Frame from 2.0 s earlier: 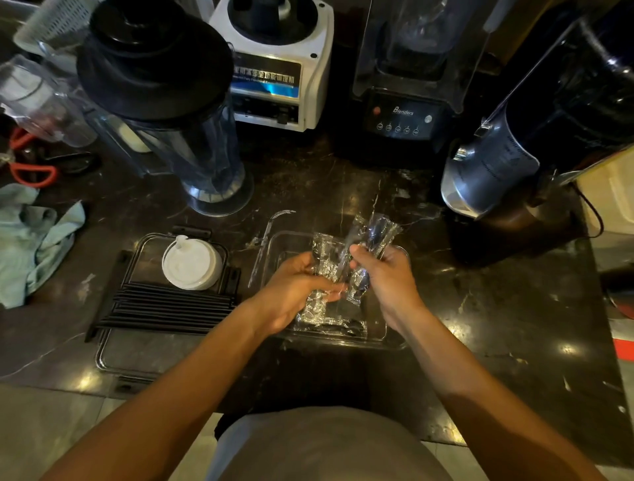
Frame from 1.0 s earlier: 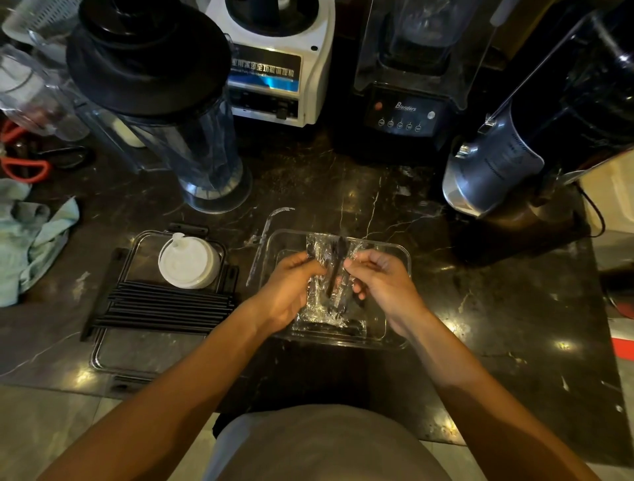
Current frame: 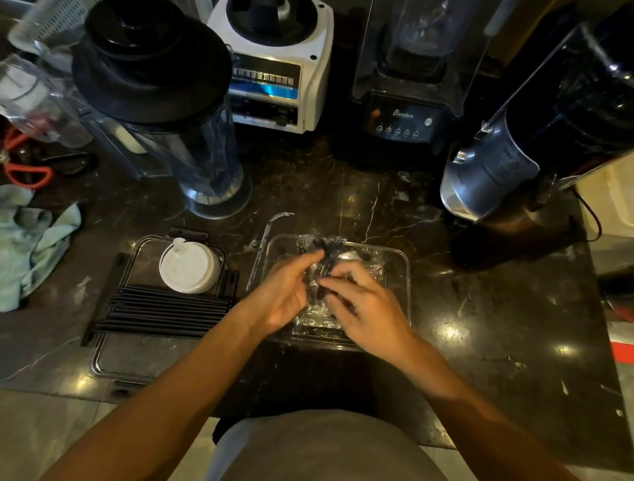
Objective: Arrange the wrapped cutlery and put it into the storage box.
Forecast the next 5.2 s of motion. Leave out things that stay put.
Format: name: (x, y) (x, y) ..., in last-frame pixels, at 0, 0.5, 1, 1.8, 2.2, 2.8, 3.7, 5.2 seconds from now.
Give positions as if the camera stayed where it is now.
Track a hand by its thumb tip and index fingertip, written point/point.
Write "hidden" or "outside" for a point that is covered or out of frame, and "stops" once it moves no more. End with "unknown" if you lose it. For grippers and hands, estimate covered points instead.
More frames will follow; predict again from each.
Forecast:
bundle of plastic-wrapped cutlery: (320, 278) (298, 269) (304, 277) (309, 277) (308, 274) (335, 281) (344, 295) (357, 276)
left hand: (325, 262)/(334, 263) (312, 260)/(316, 258) (324, 270)/(320, 264) (319, 266)/(321, 264) (319, 261)/(320, 255) (348, 273)/(351, 269) (354, 315)/(366, 301) (340, 293)/(342, 252)
right hand: (330, 298)/(320, 278) (351, 289)/(338, 270) (353, 285)/(351, 283) (342, 318)/(343, 308) (354, 322)/(350, 322) (365, 281)/(361, 272) (385, 246)/(355, 249) (357, 319)/(353, 311)

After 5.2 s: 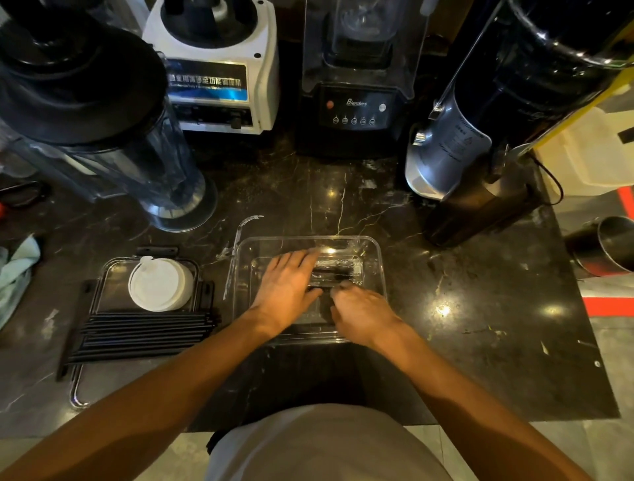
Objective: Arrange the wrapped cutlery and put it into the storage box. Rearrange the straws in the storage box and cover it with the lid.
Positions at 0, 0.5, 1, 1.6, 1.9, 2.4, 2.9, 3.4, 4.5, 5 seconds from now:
bunch of black straws: (145, 335) (145, 335) (145, 335) (145, 335) (145, 335) (145, 335) (143, 336) (148, 341) (305, 305) (323, 310)
left hand: (317, 289)/(314, 247) (311, 290)/(315, 287) (307, 285)/(310, 281) (304, 286)/(306, 282) (275, 273)/(273, 254) (146, 338)/(141, 316) (122, 373)/(112, 305) (133, 354)/(133, 334) (287, 314)/(296, 298) (315, 326)/(329, 301)
right hand: (337, 312)/(333, 305) (338, 307)/(330, 299) (338, 305)/(334, 295) (342, 307)/(335, 303) (315, 273)/(311, 275) (154, 321)/(167, 279) (169, 360)/(187, 305) (170, 351)/(183, 325) (316, 318)/(315, 303) (340, 318)/(330, 301)

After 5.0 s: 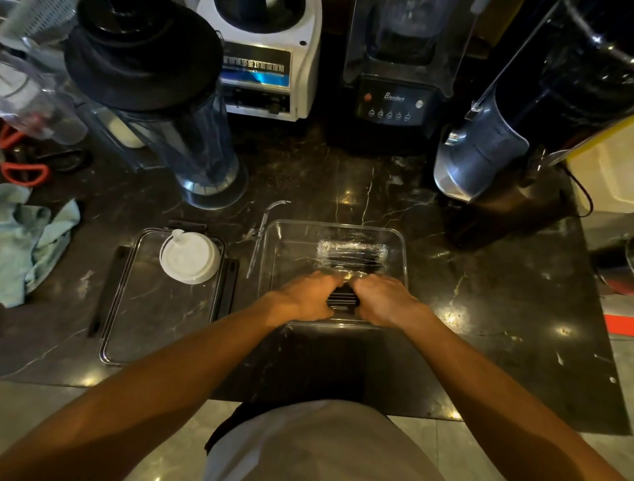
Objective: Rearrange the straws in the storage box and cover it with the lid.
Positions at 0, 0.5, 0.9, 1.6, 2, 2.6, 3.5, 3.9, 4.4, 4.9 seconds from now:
bunch of black straws: (343, 297) (337, 299) (337, 298) (327, 303) stops
stack of white cup lids: (189, 257) (189, 257) (189, 257) (189, 257) (186, 258) (188, 260) (247, 206) (320, 248) (298, 259) (297, 258)
left hand: (334, 311)/(349, 289) (326, 311)/(337, 285) (330, 302)/(337, 274) (214, 226)/(213, 207) (163, 267)/(158, 266) (173, 264)/(170, 266) (230, 207)/(228, 211) (306, 251)/(297, 246) (314, 270)/(294, 261) (314, 264)/(303, 260)
right hand: (358, 307)/(350, 290) (355, 312)/(353, 280) (356, 303)/(353, 276) (244, 216)/(245, 212) (197, 243)/(210, 229) (192, 252)/(206, 251) (260, 200)/(263, 195) (338, 243)/(340, 240) (311, 250)/(311, 246) (309, 249)/(316, 253)

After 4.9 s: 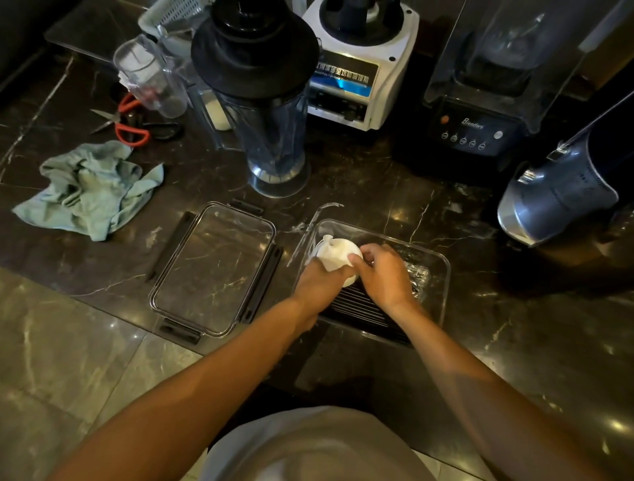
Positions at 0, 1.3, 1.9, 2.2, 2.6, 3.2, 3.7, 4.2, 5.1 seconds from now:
clear box lid with black latches: hidden (213, 268) (198, 255) (214, 244) (278, 232) (391, 230) (396, 262) (380, 281) (378, 278)
left hand: (354, 268)/(344, 262) (177, 253)/(167, 244) (164, 227)/(181, 233) (195, 211)/(187, 210) (260, 183)/(246, 182) (371, 172)/(366, 168) (325, 238)/(326, 245) (309, 261)/(301, 264) (302, 263)/(300, 266)
right hand: (351, 254)/(357, 259) (243, 263)/(262, 253) (222, 269)/(236, 256) (254, 274)/(238, 266) (349, 280)/(323, 269) (441, 264)/(431, 261) (463, 289)/(448, 284) (450, 290)/(450, 297) (457, 286)/(449, 297)

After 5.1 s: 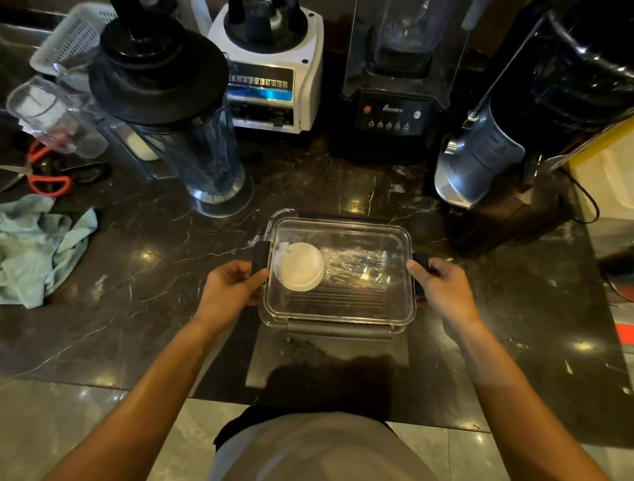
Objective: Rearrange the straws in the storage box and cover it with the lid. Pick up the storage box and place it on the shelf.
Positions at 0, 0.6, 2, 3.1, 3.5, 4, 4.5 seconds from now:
left hand: (263, 275)/(262, 279) (290, 221)/(289, 236) (274, 254)/(280, 267) (354, 245)/(351, 216) (352, 244)/(351, 214) (297, 286)/(267, 249) (287, 295)/(288, 281)
right hand: (413, 261)/(408, 273) (401, 243)/(398, 257) (413, 273)/(402, 285) (354, 335)/(371, 285) (353, 333)/(370, 286) (389, 301)/(394, 287) (393, 301)/(388, 291)

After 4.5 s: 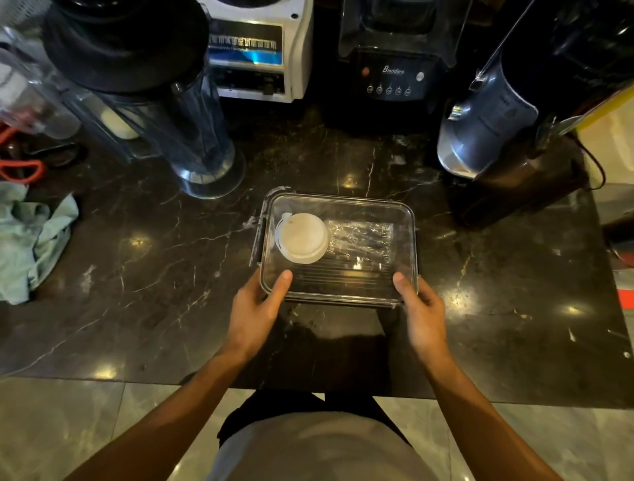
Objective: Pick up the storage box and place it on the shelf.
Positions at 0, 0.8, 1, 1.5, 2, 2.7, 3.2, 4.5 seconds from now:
bundle of plastic-wrapped cutlery: (361, 242) (481, 66) outside hidden hidden hidden hidden hidden
bunch of black straws: (339, 280) (494, 136) outside hidden hidden hidden hidden hidden
stack of white cup lids: (302, 238) outside hidden hidden hidden hidden hidden hidden
clear box lid with black latches: (339, 249) (452, 41) outside hidden hidden hidden hidden hidden
clear plastic storage box: (339, 254) (466, 65) outside hidden hidden hidden hidden hidden
left hand: (288, 278)/(288, 263) (324, 88)/(324, 82) outside/(337, 10) unknown
right hand: (399, 278)/(393, 269) (573, 104)/(532, 123) outside/(625, 52) unknown

